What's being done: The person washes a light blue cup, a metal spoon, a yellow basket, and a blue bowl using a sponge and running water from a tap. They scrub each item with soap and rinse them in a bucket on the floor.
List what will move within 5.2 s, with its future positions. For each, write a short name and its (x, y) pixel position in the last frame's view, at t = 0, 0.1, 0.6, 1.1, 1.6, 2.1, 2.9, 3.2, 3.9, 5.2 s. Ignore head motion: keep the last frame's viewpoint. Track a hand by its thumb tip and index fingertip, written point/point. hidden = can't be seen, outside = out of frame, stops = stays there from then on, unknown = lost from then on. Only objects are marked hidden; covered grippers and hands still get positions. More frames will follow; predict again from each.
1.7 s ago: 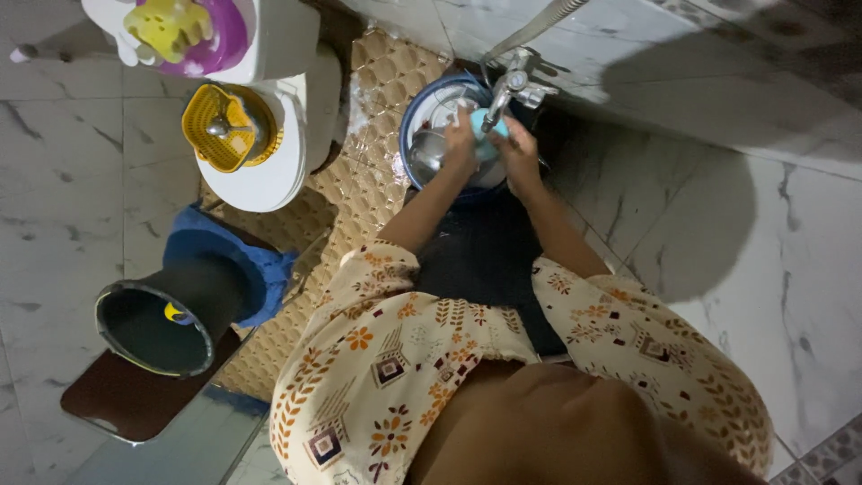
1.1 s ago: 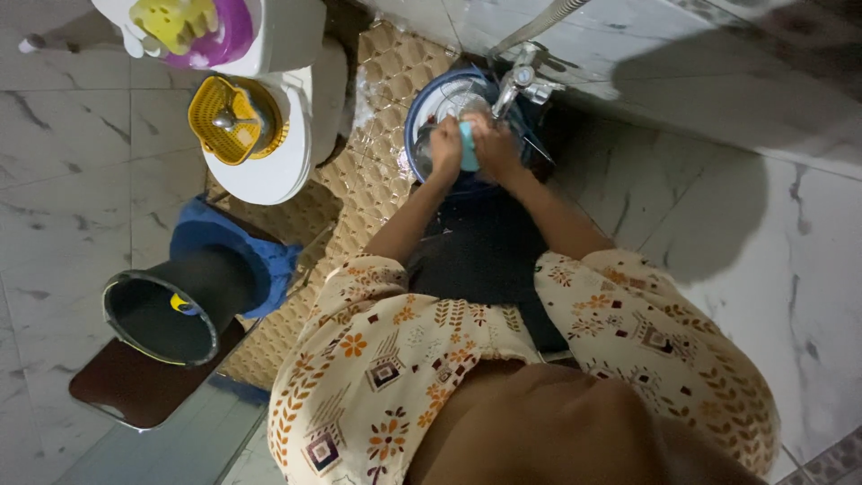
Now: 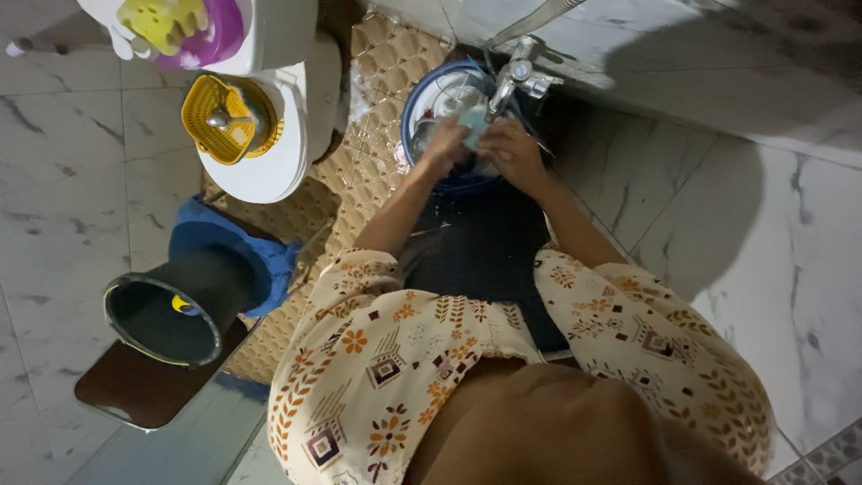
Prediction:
light blue round lid: (473, 127) (473, 131) (474, 120) (485, 149) (465, 122) (502, 136) (475, 120) (485, 124) (462, 126) (485, 136)
left hand: (469, 128)/(470, 116) (465, 124)/(467, 122) (479, 130)/(465, 116) (481, 122)/(469, 136) (445, 111)/(451, 119) (484, 121)/(482, 113) (452, 110)/(479, 116) (485, 108)/(487, 111) (443, 119)/(455, 116) (494, 131)/(488, 127)
right hand: (486, 153)/(487, 137) (485, 150)/(492, 129) (497, 122)/(493, 111) (487, 131)/(490, 118) (463, 120)/(466, 97) (502, 134)/(507, 115) (486, 125)/(476, 113) (497, 134)/(506, 124) (464, 108)/(460, 98) (486, 155)/(508, 116)

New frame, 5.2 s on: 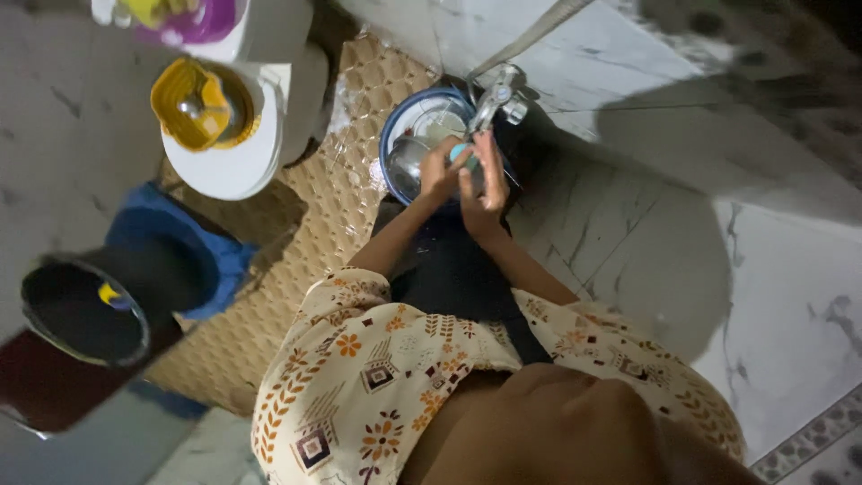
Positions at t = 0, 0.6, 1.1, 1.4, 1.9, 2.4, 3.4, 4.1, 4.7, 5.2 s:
light blue round lid: (461, 155) (360, 211) (241, 296) (214, 307) (148, 288) (167, 303) stops
bunch of metal spoons: (193, 108) (193, 108) (193, 108) (193, 108) (193, 108) (193, 108) (193, 108) (214, 86) (151, 125) (85, 79)
left hand: (470, 149)/(466, 145) (319, 210)/(332, 212) (212, 321)/(216, 315) (189, 337)/(194, 328) (166, 308)/(159, 311) (166, 305)/(159, 304) (194, 165)/(182, 151) (202, 124)/(212, 127) (136, 116)/(150, 123) (116, 91)/(111, 81)
right hand: (462, 167)/(487, 133) (366, 208)/(356, 208) (229, 303)/(227, 305) (197, 317)/(201, 314) (124, 294)/(122, 295) (108, 310)/(100, 313) (204, 112)/(181, 82) (210, 99)/(214, 92) (98, 93)/(103, 78) (12, 65)/outside

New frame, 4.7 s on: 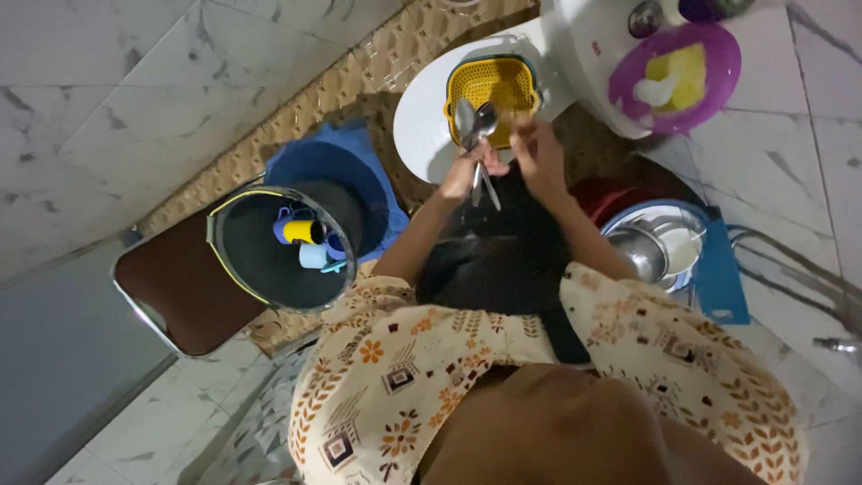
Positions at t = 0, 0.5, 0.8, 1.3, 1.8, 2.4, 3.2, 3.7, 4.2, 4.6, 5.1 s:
bunch of metal spoons: (477, 145) (544, 144) (571, 129) (610, 108) (611, 110) (581, 133) (523, 159) (514, 165) (514, 166) (530, 167) (526, 167)
yellow sponge: (677, 75) (677, 75) (672, 64) (641, 102) (631, 97) (607, 121) (553, 110) (593, 79) (563, 98) (550, 112) (571, 107)
left hand: (482, 139)/(490, 153) (549, 159)/(537, 137) (577, 130)/(587, 140) (629, 116)/(620, 116) (623, 121)/(621, 110) (596, 151)/(593, 131) (525, 174)/(526, 163) (527, 182)/(499, 157) (526, 190)/(506, 170) (544, 197)/(521, 166) (519, 185)/(501, 158)
right hand: (515, 139)/(523, 124) (555, 142)/(564, 105) (672, 85)/(669, 70) (660, 106)/(645, 78) (638, 105)/(648, 68) (618, 135)/(620, 105) (542, 140)/(553, 93) (579, 113)/(629, 53) (561, 123)/(573, 80) (549, 138)/(550, 107) (570, 134)/(576, 100)

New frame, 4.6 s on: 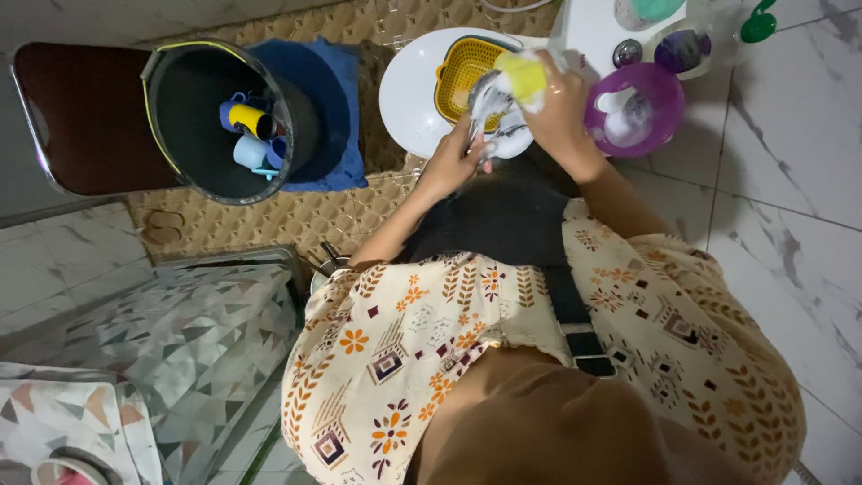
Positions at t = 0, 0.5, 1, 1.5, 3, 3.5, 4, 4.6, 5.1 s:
bunch of metal spoons: (488, 117) (485, 118) (487, 144) (484, 130) (497, 136) (485, 146) (499, 127) (460, 91) (466, 106)
yellow sponge: (523, 75) (540, 75) (485, 124) (518, 111) (525, 86) (491, 123) (540, 64) (503, 87) (498, 108)
left hand: (489, 146)/(481, 113) (472, 127)/(466, 99) (478, 149)/(488, 114) (484, 122)/(494, 111) (477, 143)/(483, 152) (474, 144)/(479, 146) (478, 139)/(480, 112) (471, 92)/(469, 66) (473, 84)/(482, 64)
right hand: (513, 88)/(523, 55) (531, 87)/(546, 50) (495, 128)/(489, 99) (509, 122)/(509, 90) (514, 115)/(545, 74) (500, 120)/(499, 98) (523, 84)/(551, 54) (506, 118)/(516, 71) (473, 140)/(484, 99)

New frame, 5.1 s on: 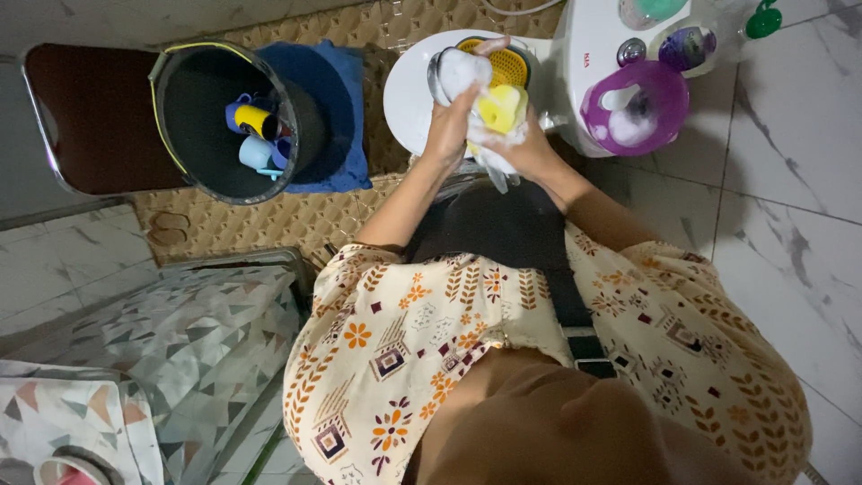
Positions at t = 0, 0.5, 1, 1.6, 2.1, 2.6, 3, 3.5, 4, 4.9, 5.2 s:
bunch of metal spoons: (469, 105) (439, 93) (437, 72) (585, 117) (604, 117) (477, 188) (454, 238) (477, 328) (543, 343) (602, 338) (597, 317)
yellow sponge: (501, 109) (541, 99) (545, 138) (640, 103) (622, 124) stops
left hand: (476, 83)/(485, 64) (436, 59)/(468, 54) (429, 38)/(439, 64) (600, 110)/(602, 108) (598, 123)/(611, 125) (472, 185)/(487, 183) (448, 238)/(463, 224) (472, 330)/(482, 322) (538, 340)/(548, 340) (591, 343)/(595, 334) (585, 324)/(582, 321)
right hand: (475, 138)/(486, 97) (515, 135)/(527, 92) (531, 150)/(541, 117) (621, 130)/(649, 101) (643, 98)/(654, 74) (504, 191)/(515, 175) (477, 261)/(491, 260) (493, 341)/(507, 343) (644, 423)/(648, 429) (607, 353)/(633, 357) (617, 326)/(621, 316)

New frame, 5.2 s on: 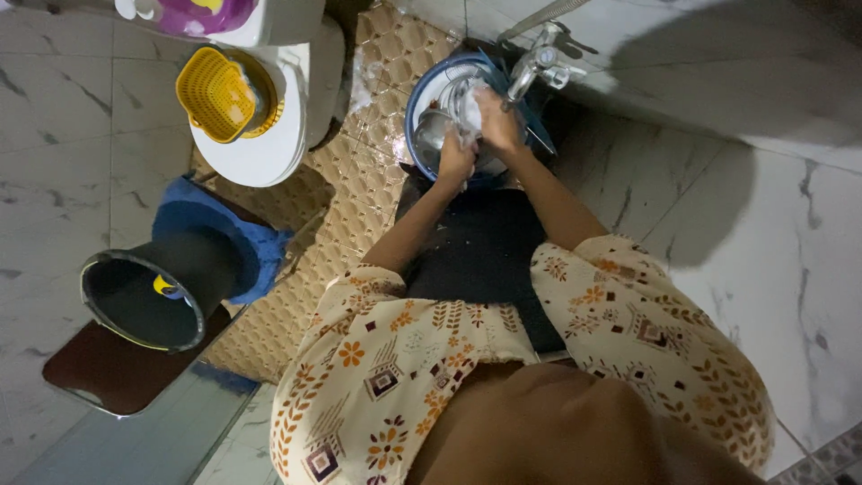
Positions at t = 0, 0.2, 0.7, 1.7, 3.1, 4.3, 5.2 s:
bunch of metal spoons: (465, 115) (466, 113) (490, 127) (486, 129) (483, 106) (476, 119) (481, 126)
left hand: (469, 132)/(470, 131) (472, 128)/(452, 108) (491, 146)/(492, 134) (484, 138)/(492, 132) (489, 101)/(492, 98) (479, 135)/(479, 127) (476, 139)/(480, 136)
right hand: (480, 99)/(473, 88) (476, 115)/(480, 93) (501, 106)/(504, 100) (487, 110)/(495, 100) (510, 106)/(505, 87) (482, 123)/(491, 99) (487, 106)/(484, 108)

